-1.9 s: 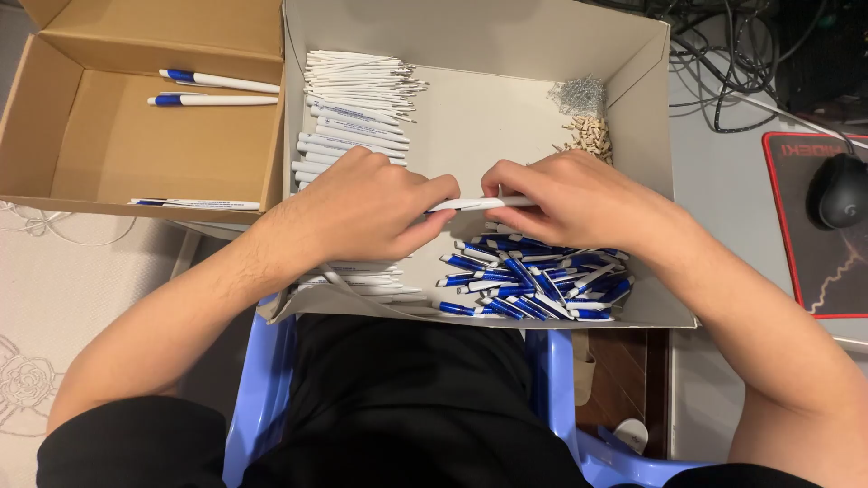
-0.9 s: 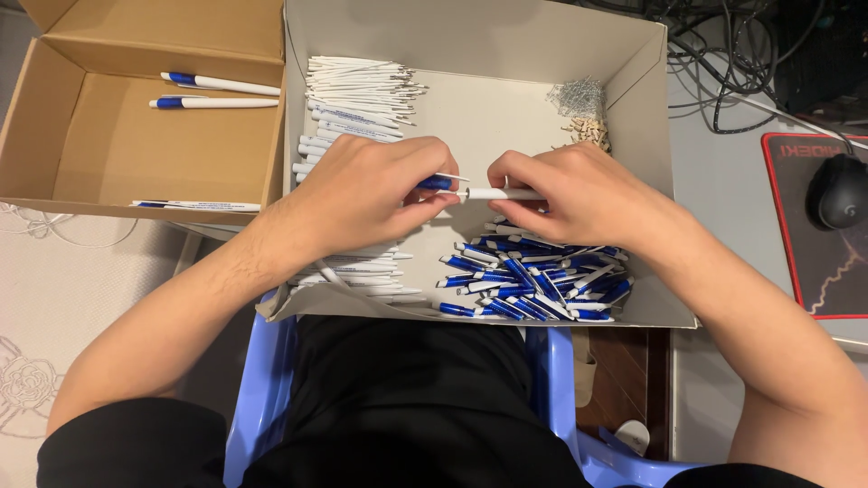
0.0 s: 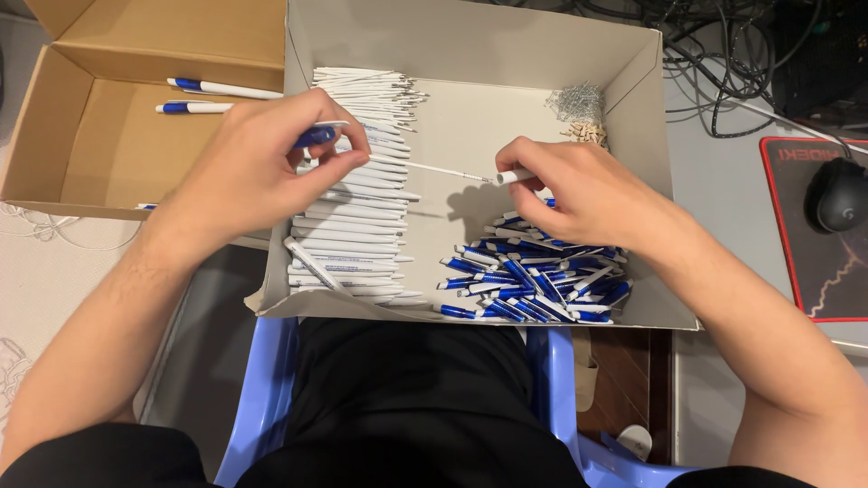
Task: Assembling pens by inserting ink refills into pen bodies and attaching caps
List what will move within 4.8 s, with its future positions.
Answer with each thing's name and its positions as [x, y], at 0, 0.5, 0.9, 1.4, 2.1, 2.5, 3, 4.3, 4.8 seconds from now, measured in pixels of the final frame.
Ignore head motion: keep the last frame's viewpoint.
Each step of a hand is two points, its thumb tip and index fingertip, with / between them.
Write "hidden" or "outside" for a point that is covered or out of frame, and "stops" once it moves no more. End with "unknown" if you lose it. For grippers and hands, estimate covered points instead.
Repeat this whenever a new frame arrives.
white pen barrel: [523, 175] [525, 191] [529, 182] [577, 133] [614, 79] [581, 95] [531, 166] [439, 106] [575, 141]
blue pen cap with white clip: [317, 134] [367, 149] [404, 157] [352, 54] [393, 72] [394, 97] [454, 153] [383, 129] [506, 250]
left hand: [359, 154]/[352, 155] [384, 165]/[378, 160] [405, 156]/[398, 157] [326, 55]/[315, 57] [390, 83]/[367, 83] [396, 110]/[405, 102] [442, 161]/[451, 143] [360, 133]/[356, 120] [492, 241]/[477, 239]
right hand: [520, 188]/[508, 171] [521, 190]/[505, 193] [526, 185]/[510, 188] [548, 126]/[528, 130] [622, 96]/[614, 105] [582, 98]/[584, 105] [478, 179]/[476, 145] [442, 116]/[445, 108] [590, 144]/[594, 138]

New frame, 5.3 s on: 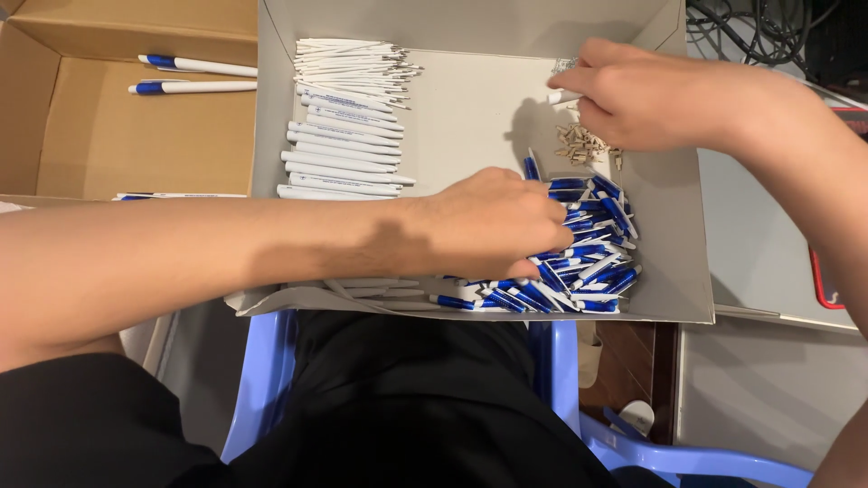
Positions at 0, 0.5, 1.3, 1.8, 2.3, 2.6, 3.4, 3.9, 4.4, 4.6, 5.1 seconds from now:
white pen barrel: [570, 95] [514, 138] [304, 208] hidden hidden hidden hidden hidden hidden hidden hidden
white pen barrel: [210, 87] [210, 87] [210, 87] [210, 87] [212, 84] [222, 97] [224, 138] [355, 60] [494, 174] [491, 187] [494, 180]
blue pen cap with white clip: [147, 88] [147, 88] [147, 88] [147, 88] [156, 85] [173, 115] [173, 185] [277, 89] [428, 180] stops
left hand: [532, 276]/[532, 248] [490, 161]/[479, 137] [281, 183]/[260, 214] [144, 29]/[136, 39] [175, 94]/[176, 86] [185, 124]/[194, 113] [201, 174]/[203, 185] [325, 93]/[337, 66] [440, 203]/[448, 164] [436, 201]/[433, 188] [429, 201]/[443, 171]
right hand: [591, 102]/[557, 97] [496, 165]/[528, 151] [511, 165]/[502, 151] [519, 138]/[512, 148] [522, 136]/[514, 150] [521, 136]/[512, 149] [521, 146]/[515, 157] [541, 99]/[512, 83] [514, 186]/[508, 175] [505, 186]/[493, 189] [516, 175]/[514, 187]

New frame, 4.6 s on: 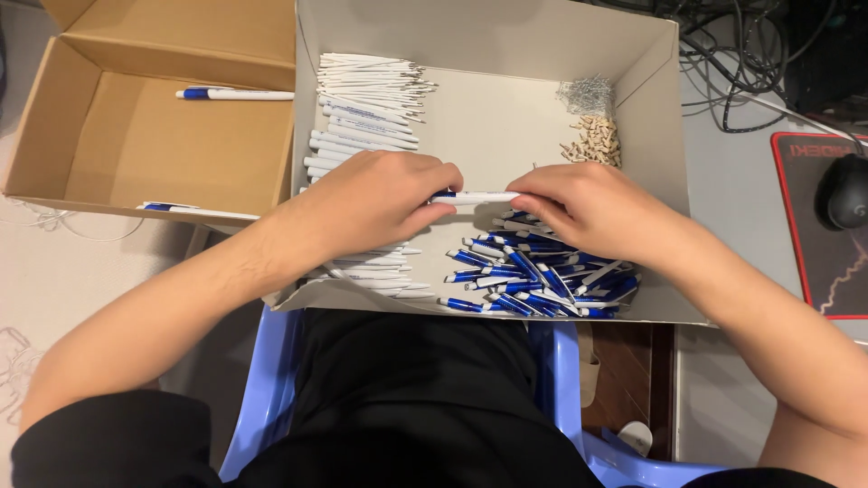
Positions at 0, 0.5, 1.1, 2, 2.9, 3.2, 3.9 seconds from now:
left hand: [451, 209]/[447, 197] [444, 209]/[457, 182] [450, 202]/[438, 235] [447, 195]/[450, 184] [449, 200]/[452, 187] stops
right hand: [514, 197]/[502, 201] [524, 188]/[522, 200] [524, 187]/[533, 208] [526, 190]/[520, 192] [522, 189]/[517, 197] [521, 195]/[511, 191] [518, 192]/[513, 200]

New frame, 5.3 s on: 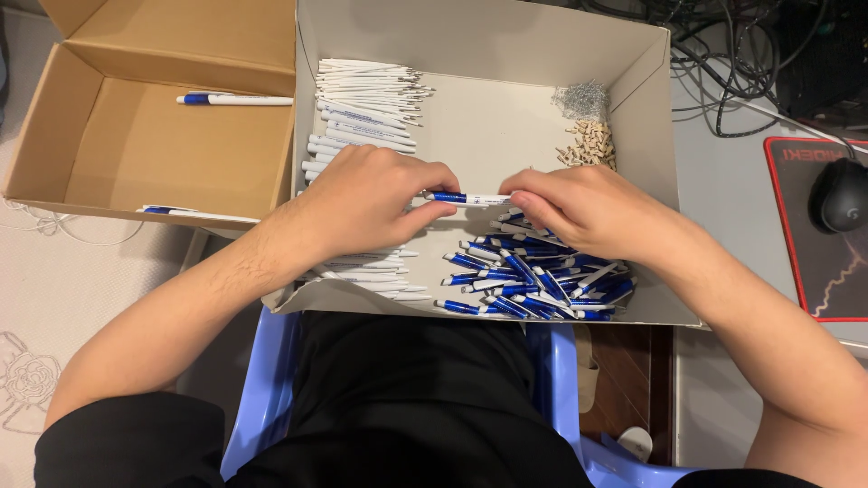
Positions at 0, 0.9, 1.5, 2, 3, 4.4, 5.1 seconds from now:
white pen barrel: [509, 201] [517, 203] [511, 202] [509, 204] [540, 174] [533, 208] [624, 177]
blue pen cap with white clip: [448, 198] [448, 199] [448, 199] [449, 201] [452, 177] [468, 207] [505, 221]
left hand: [447, 208]/[452, 197] [444, 210]/[452, 199] [444, 211]/[452, 200] [445, 212]/[453, 202] [446, 191]/[457, 172] [460, 213]/[466, 200] [494, 234]/[501, 218]
right hand: [518, 193]/[511, 204] [516, 210]/[519, 203] [517, 202]/[510, 207] [515, 200]/[523, 216] [535, 184]/[520, 180] [500, 216]/[497, 230] [584, 187]/[577, 192]

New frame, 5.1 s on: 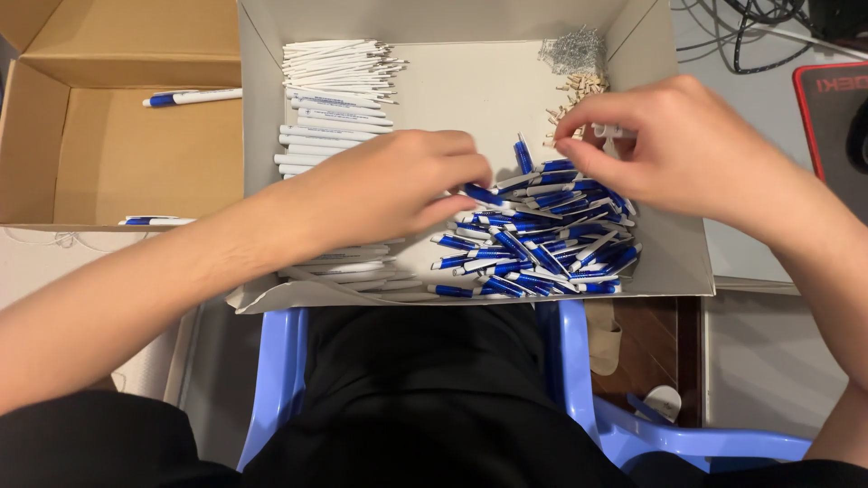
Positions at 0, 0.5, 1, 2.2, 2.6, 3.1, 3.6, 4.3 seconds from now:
white pen barrel: [613, 131] [605, 132] [700, 68] [618, 77] outside outside outside [619, 21]
thin white ink refill: hidden hidden hidden [498, 160] [499, 157] [500, 139] hidden hidden
left hand: [471, 210]/[479, 192] [532, 211]/[530, 198] [459, 157]/[446, 158] [509, 102]/[510, 94] [480, 132]/[490, 136] [470, 111]/[474, 113] [299, 34]/[301, 56] [301, 60]/[280, 68]
right hand: [569, 148]/[563, 154] [577, 147]/[569, 146] [645, 92]/[650, 109] [552, 86]/[583, 104] [635, 35]/[625, 54] [600, 30]/[621, 40] [594, 39]/[610, 40] [581, 64]/[580, 76]

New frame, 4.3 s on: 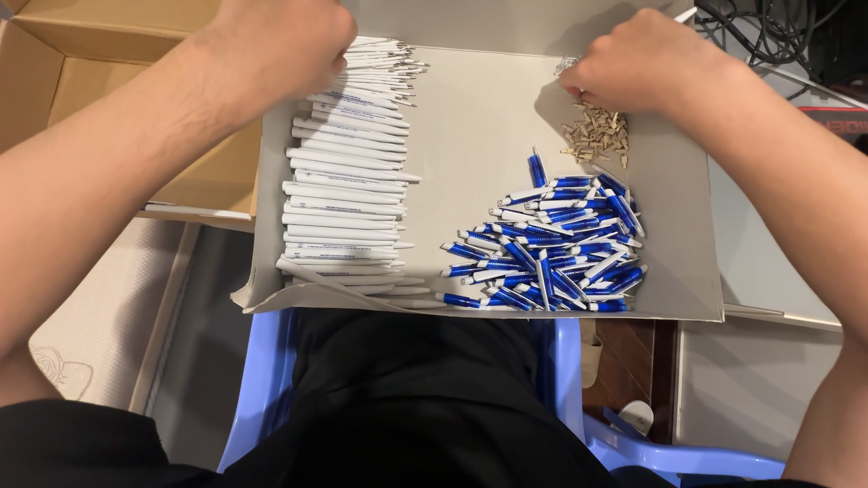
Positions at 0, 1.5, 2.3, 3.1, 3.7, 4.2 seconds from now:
white pen barrel: [637, 46] [343, 168] hidden hidden hidden hidden
white pen with blue cap: [193, 210] [193, 210] [193, 210] [154, 226] [170, 28] [499, 166]
left hand: [320, 52]/[298, 57] [302, 147]/[280, 169] [204, 204]/[214, 214] [209, 210]/[214, 211] [203, 25]/[187, 37] [467, 192]/[507, 140]
right hand: [597, 84]/[594, 95] [497, 164]/[485, 152] [554, 154]/[544, 147] [552, 161]/[544, 154] [569, 142]/[553, 139] [533, 168]/[526, 161]

